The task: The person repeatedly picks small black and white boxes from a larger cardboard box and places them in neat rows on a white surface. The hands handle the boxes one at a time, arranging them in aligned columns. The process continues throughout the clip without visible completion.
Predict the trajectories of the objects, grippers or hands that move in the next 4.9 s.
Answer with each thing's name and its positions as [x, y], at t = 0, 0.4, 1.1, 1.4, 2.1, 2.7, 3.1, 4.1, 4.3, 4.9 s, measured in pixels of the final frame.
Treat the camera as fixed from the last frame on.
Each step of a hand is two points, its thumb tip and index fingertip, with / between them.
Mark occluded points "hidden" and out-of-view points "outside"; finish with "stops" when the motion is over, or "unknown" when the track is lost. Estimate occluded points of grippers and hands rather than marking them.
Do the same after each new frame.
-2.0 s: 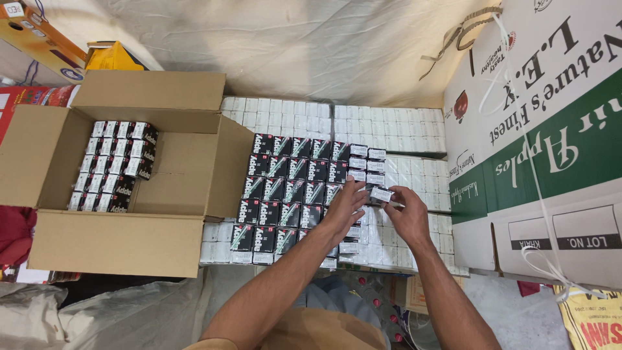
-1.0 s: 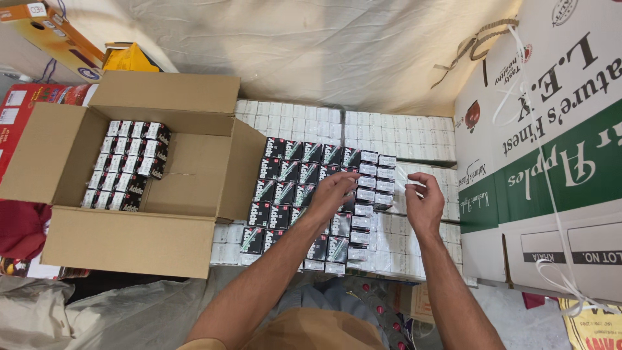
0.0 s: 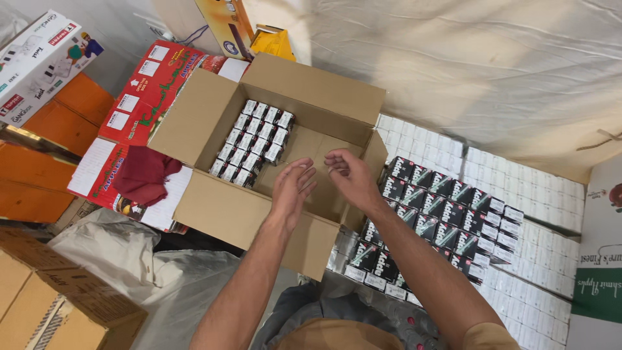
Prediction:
small black and white box: [274, 153] [274, 153] [281, 161] [296, 162] [387, 171] [499, 253] [520, 278] [498, 267] stops
left hand: [304, 168]/[308, 159] [267, 149]/[265, 155] [266, 143]/[271, 158] [280, 144]/[293, 162] [378, 158]/[379, 163] [480, 234]/[486, 233] [518, 263]/[509, 264] [503, 239]/[499, 247] [501, 236]/[499, 243] [456, 227]/[463, 223]
right hand: [331, 171]/[326, 157] [291, 164]/[288, 151] [282, 168]/[287, 152] [304, 169]/[300, 151] [394, 181]/[401, 160] [511, 270]/[518, 250] [527, 298]/[536, 277] [513, 288]/[519, 270] [523, 289]/[525, 270] [489, 240]/[489, 226]

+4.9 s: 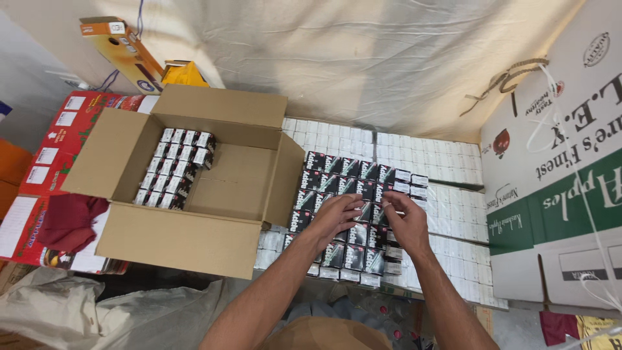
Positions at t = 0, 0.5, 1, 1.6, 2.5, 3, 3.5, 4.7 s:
small black and white box: [202, 157] [202, 157] [202, 157] [208, 165] [242, 156] [317, 170] [412, 211] [417, 243]
left hand: [351, 198]/[362, 195] [243, 182]/[248, 176] [183, 166]/[192, 168] [174, 155]/[191, 163] [229, 152]/[230, 146] [310, 166]/[307, 163] [395, 219]/[394, 192] [405, 260]/[408, 242]
right hand: [386, 204]/[384, 192] [274, 182]/[271, 169] [210, 168]/[209, 156] [210, 170]/[215, 152] [231, 165]/[240, 147] [313, 178]/[322, 157] [416, 224]/[421, 204] [424, 247]/[421, 249]

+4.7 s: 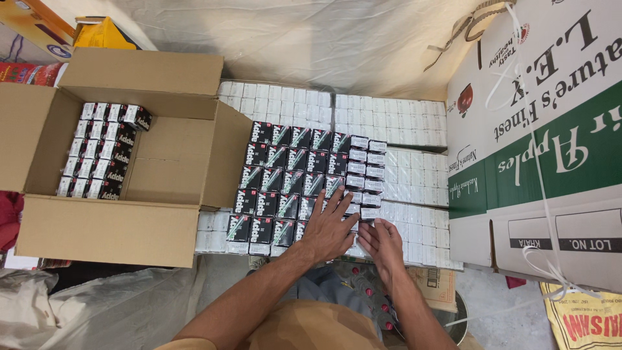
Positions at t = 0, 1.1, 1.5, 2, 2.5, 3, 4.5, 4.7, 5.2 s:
small black and white box: [136, 116] [136, 116] [136, 116] [136, 116] [137, 117] [154, 128] [281, 158] [317, 175] [371, 217]
left hand: [354, 234]/[357, 216] [310, 213]/[318, 199] [206, 184]/[205, 167] [130, 156]/[128, 142] [82, 116]/[116, 124] [117, 121]/[138, 128] [255, 168]/[256, 140] [294, 184]/[290, 143] [368, 228]/[377, 187]
right hand: [376, 218]/[375, 220] [353, 208]/[358, 201] [246, 176]/[247, 166] [143, 156]/[142, 136] [121, 130]/[126, 106] [126, 136]/[139, 121] [277, 154]/[280, 142] [322, 173]/[322, 161] [383, 216]/[383, 210]

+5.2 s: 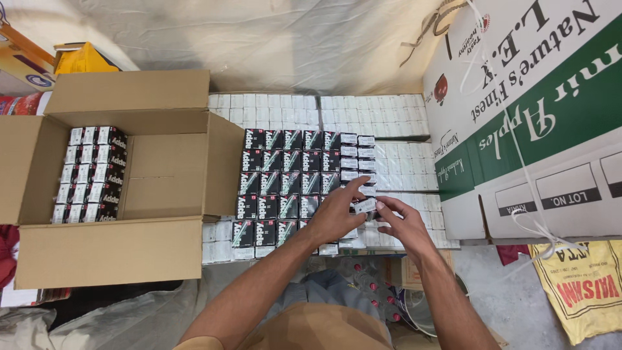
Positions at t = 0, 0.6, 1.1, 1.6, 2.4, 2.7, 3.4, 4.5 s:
small black and white box: [95, 213] [95, 213] [95, 213] [95, 213] [95, 213] [95, 213] [101, 210] [140, 182]
left hand: [364, 216]/[368, 176] [358, 222]/[372, 190] [353, 223]/[359, 192] [355, 220]/[362, 191] [207, 183]/[205, 165] [121, 186]/[121, 179] [94, 209]/[87, 208] [105, 183]/[113, 182]
right hand: [377, 204]/[376, 198] [373, 221]/[381, 218] [370, 219]/[372, 218] [375, 215]/[371, 223] [244, 179]/[243, 173] [135, 202]/[129, 193] [90, 208]/[96, 201] [136, 157]/[142, 172]

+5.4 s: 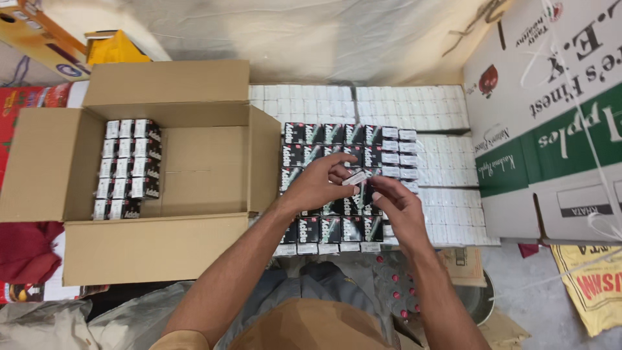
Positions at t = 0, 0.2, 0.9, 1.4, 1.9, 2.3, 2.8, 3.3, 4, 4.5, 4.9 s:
small black and white box: [357, 181] [396, 205] [410, 229] stops
small black and white box: [142, 188] [142, 188] [142, 188] [142, 188] [142, 188] [142, 188] [141, 185] [140, 183] [147, 176] [161, 164] [231, 153]
left hand: [354, 190]/[354, 159] [397, 210]/[398, 177] [405, 235]/[420, 217] [408, 225]/[413, 213] [375, 191]/[380, 174] [276, 181]/[279, 158] [142, 188]/[138, 174] [142, 193]/[123, 183] [119, 177]/[121, 173] [134, 165]/[135, 153] [211, 154]/[213, 141]
right hand: [373, 195]/[374, 175] [414, 209]/[415, 195] [415, 230]/[416, 228] [414, 229]/[417, 227] [414, 195]/[421, 180] [303, 181]/[302, 158] [162, 206]/[155, 182] [135, 201]/[139, 177] [132, 198]/[135, 167] [142, 186]/[159, 154] [220, 175]/[235, 150]

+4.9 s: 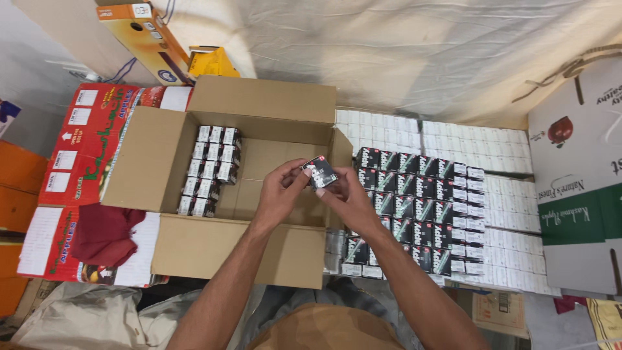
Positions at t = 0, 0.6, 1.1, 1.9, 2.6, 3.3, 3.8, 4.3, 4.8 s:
small black and white box: [320, 172] [431, 203] [480, 188] [464, 170] stops
left hand: [311, 172]/[311, 160] [427, 192]/[431, 185] [471, 181]/[466, 178] [453, 190]/[457, 176] [448, 185]/[452, 162] [372, 175]/[371, 156] [274, 173]/[270, 159] [220, 170]/[225, 175] [214, 166]/[229, 172]
right hand: [316, 193]/[328, 170] [438, 220]/[446, 189] [481, 204]/[496, 177] [467, 181]/[473, 162] [489, 169]/[502, 156] [384, 168]/[388, 144] [286, 176]/[284, 153] [230, 178]/[229, 159] [232, 180]/[235, 168]

